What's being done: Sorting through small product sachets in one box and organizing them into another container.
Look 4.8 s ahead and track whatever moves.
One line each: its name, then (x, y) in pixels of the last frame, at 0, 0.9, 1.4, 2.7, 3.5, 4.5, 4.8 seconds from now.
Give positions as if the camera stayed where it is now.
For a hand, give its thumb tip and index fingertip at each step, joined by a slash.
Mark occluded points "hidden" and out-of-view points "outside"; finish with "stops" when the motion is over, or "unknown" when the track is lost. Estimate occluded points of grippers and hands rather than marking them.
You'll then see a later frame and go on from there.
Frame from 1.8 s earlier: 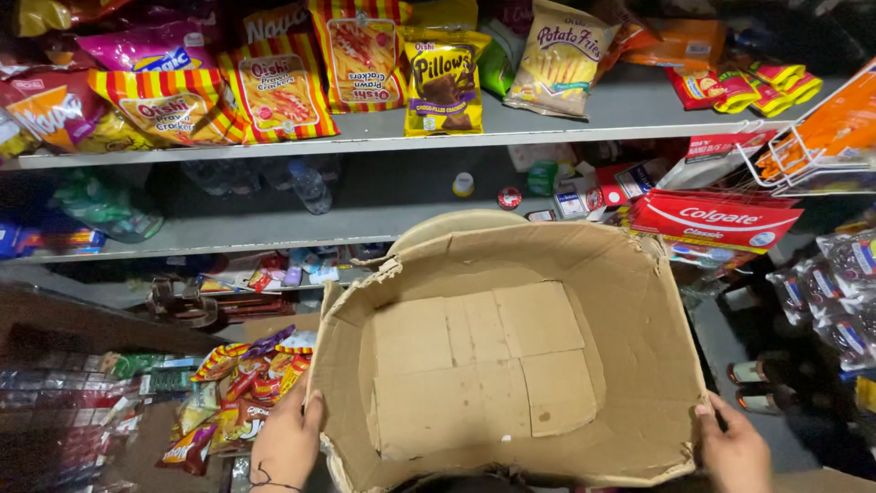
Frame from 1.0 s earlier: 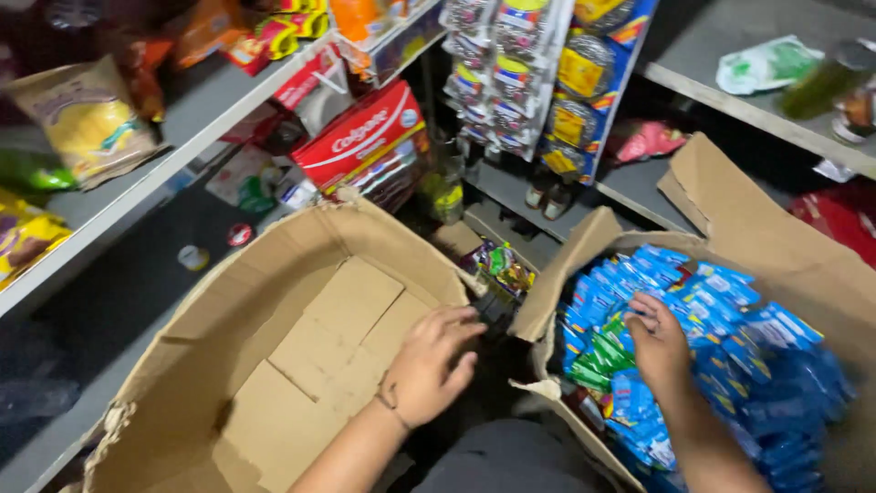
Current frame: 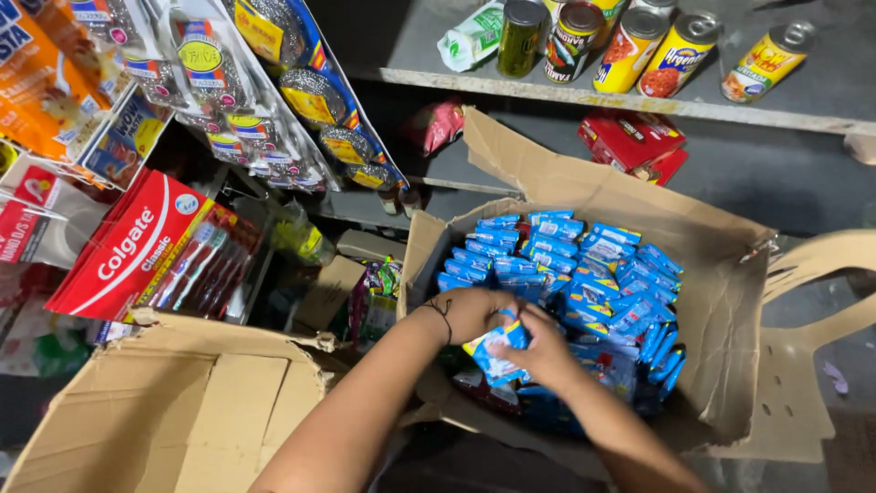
small stack of blue milk sachets: (500, 352) (562, 307) (436, 284) (183, 415) (176, 402) stops
thick folded bundle of blue milk sachets: hidden hidden hidden hidden hidden (465, 326) (486, 302)
left hand: (508, 327)/(513, 316) (540, 272)/(534, 259) (428, 286)/(418, 268) (177, 432)/(133, 444) (253, 353)/(222, 334) (458, 337)/(454, 315) (464, 356)/(462, 322)
right hand: (493, 350)/(501, 316) (577, 293)/(579, 285) (445, 300)/(467, 258) (198, 417)/(180, 388) (265, 338)/(253, 329) (467, 321)/(473, 297) (488, 287)/(489, 270)

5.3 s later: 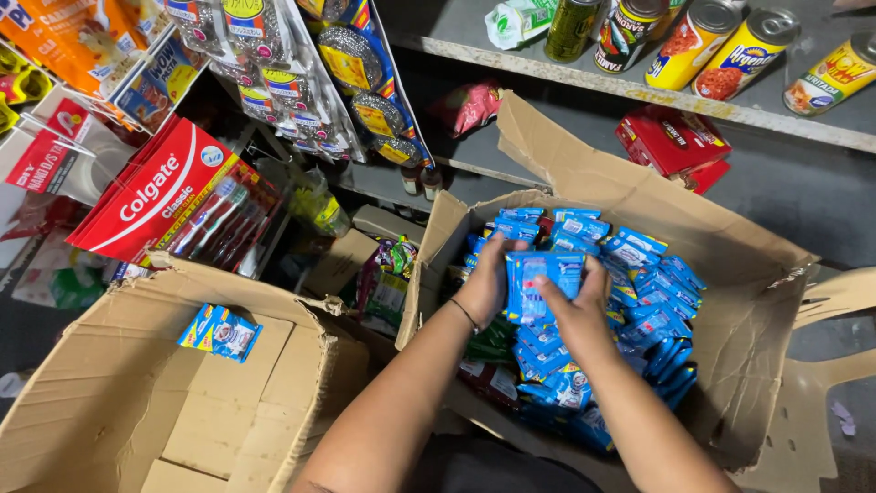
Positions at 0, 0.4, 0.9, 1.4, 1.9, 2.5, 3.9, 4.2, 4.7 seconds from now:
thick folded bundle of blue milk sachets: (545, 285) (570, 258) (552, 279) (568, 251) (526, 276) (581, 242) (499, 268) (478, 242) (469, 276)
left hand: (496, 232)/(529, 246) (522, 310)/(535, 295) (504, 248)/(518, 244) (493, 278)/(507, 272) (481, 242)/(518, 252) (511, 331)/(520, 308) (478, 265)/(486, 234) (419, 236)/(483, 230) (428, 260)/(473, 258)
right hand: (545, 278)/(564, 264) (581, 240)/(584, 221) (554, 268)/(561, 243) (618, 234)/(584, 208) (532, 283)/(542, 232) (653, 221)/(589, 205) (507, 262)/(521, 228) (591, 236)/(588, 211) (530, 238)/(487, 250)

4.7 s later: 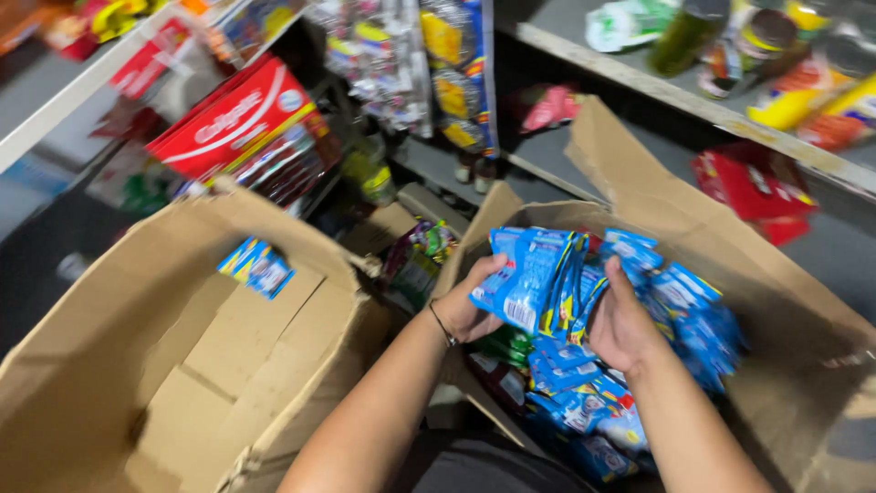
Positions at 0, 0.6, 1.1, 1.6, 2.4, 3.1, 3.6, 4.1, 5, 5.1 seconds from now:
small stack of blue milk sachets: (256, 267) (256, 267) (256, 267) (256, 267) (256, 267) (250, 277) (294, 275) (300, 271) (285, 261) (285, 261)
thick folded bundle of blue milk sachets: (537, 281) (247, 316) (188, 344) (205, 348) (221, 336) (213, 324) (216, 323) (230, 322) (228, 308) (229, 308)
left hand: (502, 254)/(545, 264) (205, 319)/(237, 280) (172, 381)/(166, 388) (204, 361)/(181, 389) (213, 361)/(221, 360) (231, 346)/(219, 351) (238, 346)/(222, 348) (236, 347)/(223, 351) (216, 336)/(229, 328) (217, 338)/(231, 329)
right hand: (613, 258)/(559, 259) (320, 316)/(308, 300) (233, 349)/(231, 292) (235, 345)/(238, 309) (315, 289)/(302, 303) (270, 270)/(238, 260) (285, 269)/(290, 251) (305, 296)/(298, 265) (319, 250)/(319, 263) (319, 253)/(322, 264)

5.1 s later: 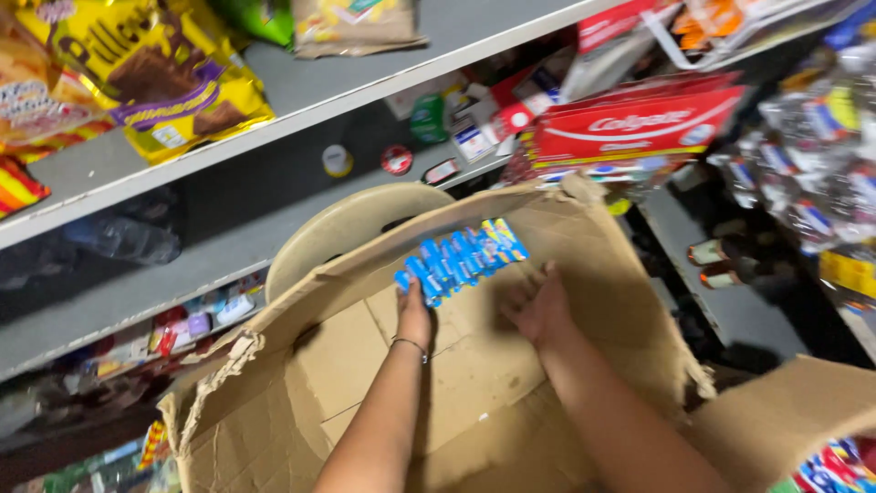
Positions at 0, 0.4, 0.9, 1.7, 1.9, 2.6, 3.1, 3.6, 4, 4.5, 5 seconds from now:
thick folded bundle of blue milk sachets: (445, 263) (434, 266) (424, 240) stops
left hand: (411, 276)/(419, 270) (399, 271)/(412, 271) (822, 468)/(840, 426) outside outside outside outside outside outside outside outside
right hand: (551, 264)/(535, 269) (680, 362)/(630, 345) unknown

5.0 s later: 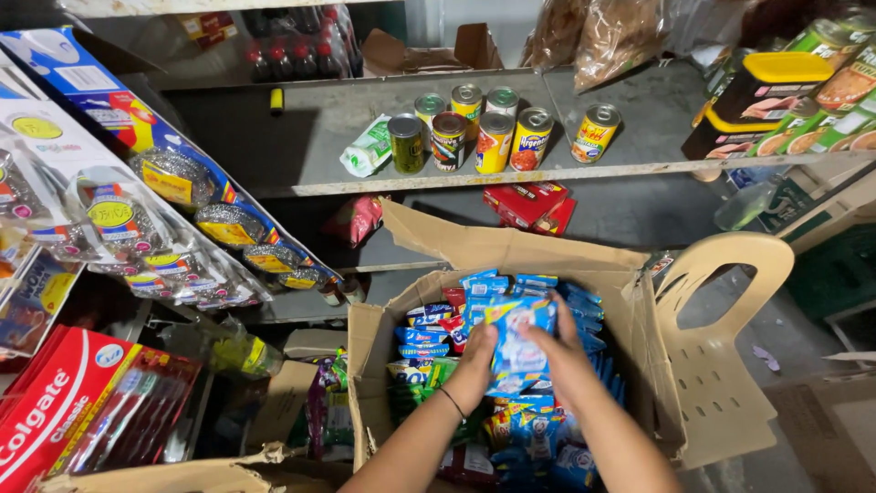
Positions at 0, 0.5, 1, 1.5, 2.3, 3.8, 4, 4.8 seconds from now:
folded strip of blue milk sachets: (520, 342) (488, 348) (337, 422) outside outside outside stops
folded strip of blue milk sachets: hidden hidden hidden hidden hidden (417, 300) (409, 299) (440, 309)
left hand: (492, 329)/(502, 318) (426, 324)/(468, 321) (303, 482)/(305, 429) outside outside (382, 342)/(383, 331) (407, 351)/(406, 339) (426, 351)/(428, 331)
right hand: (528, 324)/(550, 291) (491, 340)/(516, 293) (347, 363)/(331, 356) outside outside (420, 328)/(422, 310) (422, 332)/(426, 307) (447, 282)/(445, 278)

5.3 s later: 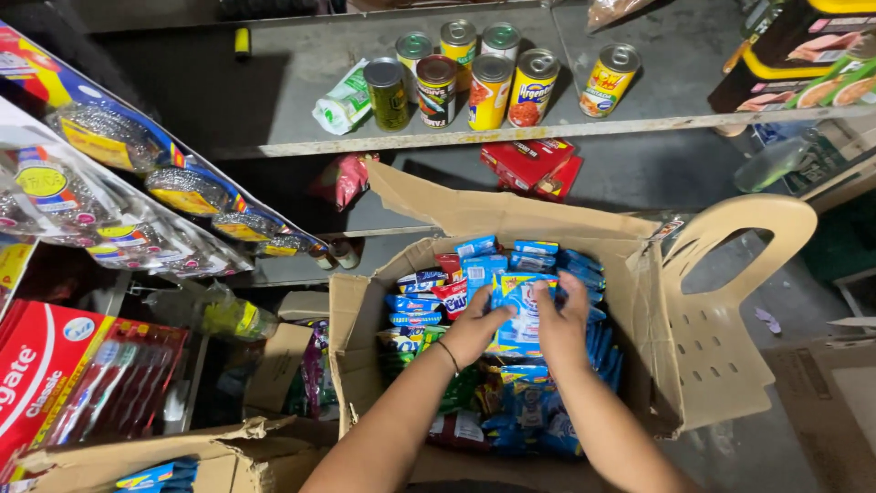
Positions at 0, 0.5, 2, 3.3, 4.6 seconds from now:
folded strip of blue milk sachets: (521, 312) (529, 282) (518, 313) (184, 491) outside
left hand: (508, 309)/(506, 294) (490, 355)/(490, 315) (469, 294)/(480, 286) outside/(113, 479) outside
right hand: (539, 289)/(551, 278) (532, 278)/(529, 257) (525, 304)/(517, 286) outside/(151, 461) outside

